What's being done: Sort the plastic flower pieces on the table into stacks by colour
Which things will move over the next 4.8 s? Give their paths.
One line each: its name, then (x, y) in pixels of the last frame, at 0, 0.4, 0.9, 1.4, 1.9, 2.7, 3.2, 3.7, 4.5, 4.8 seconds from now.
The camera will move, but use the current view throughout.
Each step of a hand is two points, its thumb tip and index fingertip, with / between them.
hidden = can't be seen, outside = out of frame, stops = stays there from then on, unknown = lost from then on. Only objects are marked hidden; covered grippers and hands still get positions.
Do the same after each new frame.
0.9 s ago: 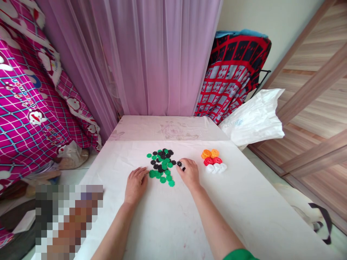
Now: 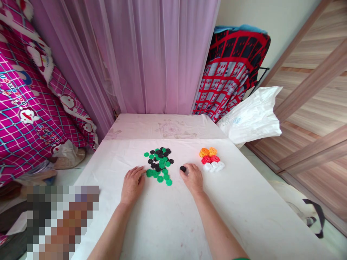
black plastic flower piece: hidden hidden hidden hidden hidden (163, 169) (163, 169) (163, 169) (164, 172) (179, 177)
left hand: (143, 175)/(147, 171) (143, 175)/(147, 171) (143, 175)/(147, 171) (146, 176)/(148, 170) (157, 185)/(160, 176) (170, 196)/(174, 182) (160, 195)/(162, 179) (168, 197)/(170, 182) (153, 183)/(148, 168) (152, 183)/(149, 170)
right hand: (182, 170)/(183, 167) (183, 170)/(183, 166) (184, 171)/(183, 167) (159, 174)/(155, 168) (167, 179)/(162, 177) (182, 169)/(178, 167) (170, 173)/(166, 170) unknown

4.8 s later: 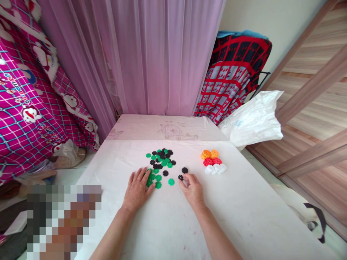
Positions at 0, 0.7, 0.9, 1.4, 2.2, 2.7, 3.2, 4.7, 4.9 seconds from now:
black plastic flower piece: (181, 178) (185, 169) (185, 169) (185, 170) hidden hidden hidden hidden hidden
black plastic flower piece: (165, 173) (165, 173) (165, 173) (165, 173) (186, 169) stops
right hand: (180, 178)/(182, 176) (185, 170)/(186, 169) (185, 170)/(187, 169) (168, 176)/(168, 171) (187, 169)/(188, 168) (189, 173)/(189, 169) (192, 175)/(188, 170) (167, 179)/(162, 178) (161, 170)/(162, 165)

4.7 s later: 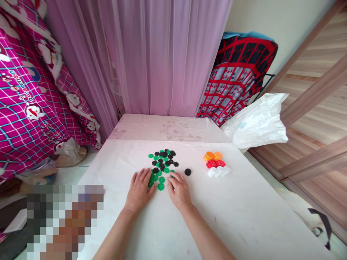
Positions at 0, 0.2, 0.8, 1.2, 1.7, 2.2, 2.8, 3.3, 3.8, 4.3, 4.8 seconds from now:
black plastic flower piece: hidden hidden (161, 167) (162, 168) (161, 167) (189, 167) (188, 171) (188, 172) (188, 172) (188, 172) hidden
black plastic flower piece: hidden hidden hidden hidden hidden (177, 164) (177, 164) (177, 164) (177, 165) (193, 165) (188, 170)
left hand: (156, 183)/(154, 170) (155, 183)/(153, 170) (155, 182)/(152, 170) (154, 182)/(152, 169) (155, 181)/(152, 169) (154, 178)/(151, 166) (140, 168)/(140, 164) stops
right hand: (170, 180)/(165, 179) (164, 172)/(165, 166) (161, 170)/(163, 167) (159, 168)/(162, 165) (158, 167)/(160, 166) (187, 169)/(188, 167) (190, 171)/(190, 170) (190, 171)/(190, 168) (175, 166)/(178, 166) (191, 166)/(191, 165) (189, 172)/(189, 171)

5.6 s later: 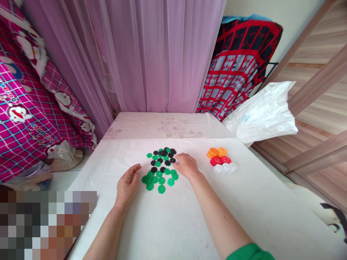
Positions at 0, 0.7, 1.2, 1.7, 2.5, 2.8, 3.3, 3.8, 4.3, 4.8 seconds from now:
black plastic flower piece: (172, 160) (194, 164) (191, 169) (191, 170) (191, 170) (191, 170) hidden hidden hidden hidden
black plastic flower piece: (168, 162) (168, 162) (168, 162) (168, 162) (165, 163) (172, 165) (193, 167) (191, 170) stops
right hand: (175, 163)/(174, 159) (195, 166)/(195, 164) (192, 171)/(192, 169) (190, 170)/(191, 170) (164, 164)/(167, 163) (172, 166)/(172, 163) (193, 170)/(193, 166) (198, 170)/(195, 167) (199, 173)/(196, 173) (177, 171)/(172, 166)

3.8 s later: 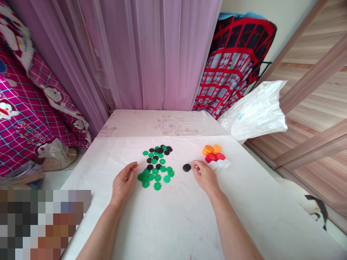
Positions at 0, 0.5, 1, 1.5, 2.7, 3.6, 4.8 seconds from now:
black plastic flower piece: (158, 166) (158, 166) (158, 166) (158, 166) (188, 166) stops
left hand: (135, 169)/(136, 164) (135, 170)/(137, 163) (135, 171)/(138, 164) (135, 170)/(137, 164) (135, 169)/(137, 163) (134, 169)/(136, 163) (140, 175)/(144, 172)
right hand: (194, 168)/(191, 164) (195, 170)/(192, 170) (173, 168)/(168, 164) (164, 171)/(160, 168) (188, 168)/(188, 166) (153, 153)/(154, 147) (185, 183)/(179, 181)

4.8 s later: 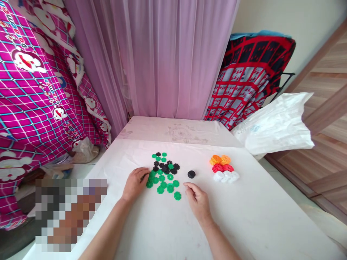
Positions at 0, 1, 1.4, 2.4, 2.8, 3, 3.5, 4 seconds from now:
left hand: (148, 174)/(151, 172) (154, 172)/(151, 167) (155, 171)/(154, 168) (158, 166)/(155, 161) (156, 163)/(154, 161) (152, 165)/(151, 163) (152, 167)/(150, 164) (142, 171)/(141, 163)
right hand: (188, 188)/(182, 186) (181, 189)/(176, 189) (181, 191)/(176, 190) (181, 191)/(175, 191) (181, 191)/(176, 192) (182, 191)/(176, 192) (181, 191)/(176, 191) (182, 190)/(177, 189)

